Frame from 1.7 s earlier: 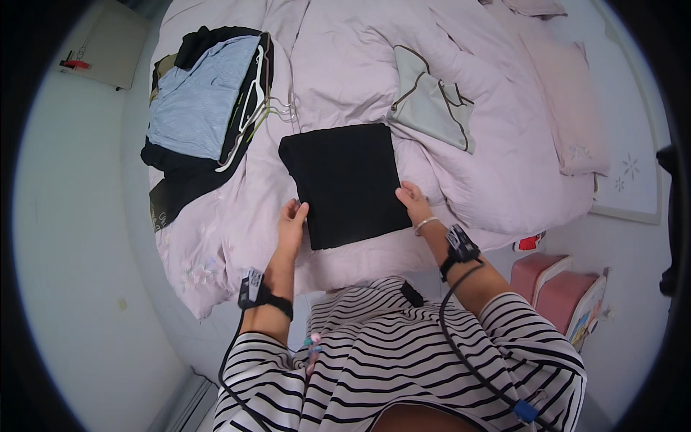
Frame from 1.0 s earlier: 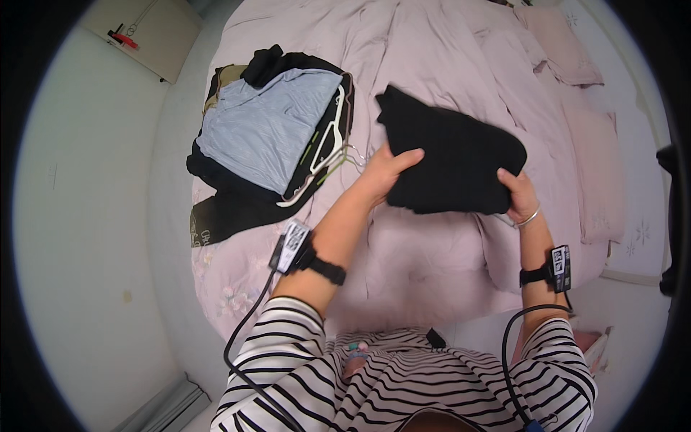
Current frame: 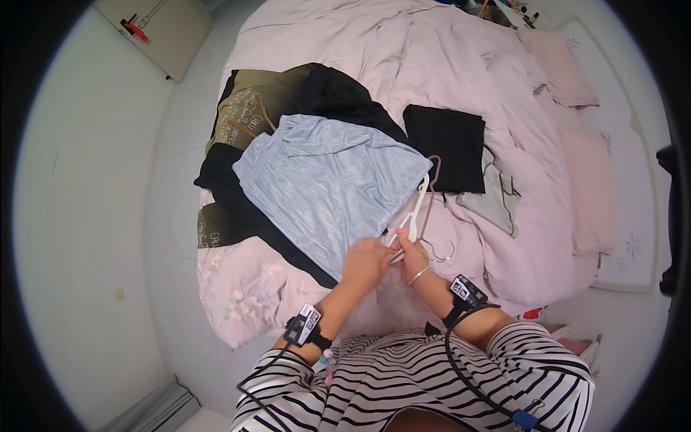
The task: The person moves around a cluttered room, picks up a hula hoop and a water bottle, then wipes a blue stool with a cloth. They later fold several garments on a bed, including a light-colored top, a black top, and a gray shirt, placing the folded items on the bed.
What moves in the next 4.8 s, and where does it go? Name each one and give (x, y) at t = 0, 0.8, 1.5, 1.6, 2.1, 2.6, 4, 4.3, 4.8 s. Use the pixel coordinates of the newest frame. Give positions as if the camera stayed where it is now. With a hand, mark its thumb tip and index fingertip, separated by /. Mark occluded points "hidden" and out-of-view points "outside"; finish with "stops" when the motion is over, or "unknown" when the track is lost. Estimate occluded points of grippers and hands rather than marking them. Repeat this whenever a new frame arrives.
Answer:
light blue ribbed pants: (329, 186) (407, 237) (80, 310) (80, 281) (225, 398) (256, 406) outside outside outside
white plastic hanger: (411, 221) (432, 223) (430, 266) stops
thin pinkish-brown hanger: (426, 200) (431, 197) (408, 235) stops
black and olive printed top: (270, 162) (306, 181) stops
left hand: (384, 254)/(380, 238) (420, 229)/(399, 218) unknown
right hand: (403, 230)/(396, 228) (419, 231)/(415, 234) (336, 337)/(326, 294) (283, 385)/(261, 340) outside outside unknown

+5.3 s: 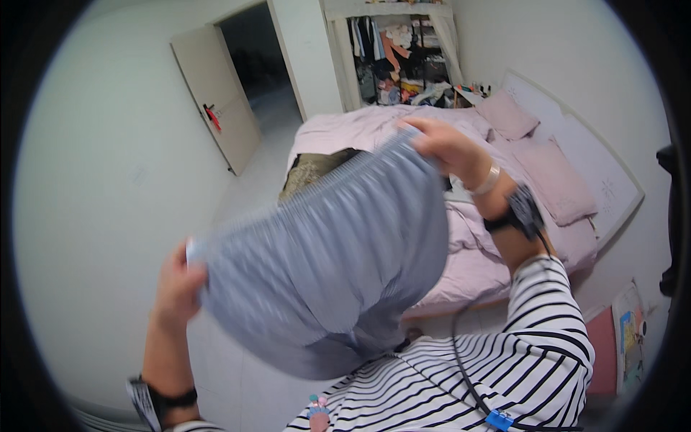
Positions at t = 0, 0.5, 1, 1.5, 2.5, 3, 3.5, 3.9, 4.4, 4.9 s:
light blue ribbed pants: (329, 254) (293, 218) (269, 252) (259, 264) (343, 269) (313, 225) (378, 231) (434, 196) (443, 198) (441, 238)
left hand: (204, 258)/(211, 242) (211, 117)/(212, 102) (197, 200)/(195, 195) (201, 273)/(204, 264) (308, 249)/(307, 251) (278, 203)/(275, 203) (351, 169)/(342, 172) (398, 150)/(386, 150) (416, 195)/(416, 194) (420, 179)/(418, 182)
right hand: (410, 142)/(398, 140) (227, 145)/(226, 126) (265, 161)/(270, 163) (293, 198)/(278, 220) (347, 234)/(350, 225) (321, 178)/(326, 149) (410, 171)/(403, 162) (457, 148)/(456, 143) (486, 200)/(482, 192) (462, 180)/(462, 177)

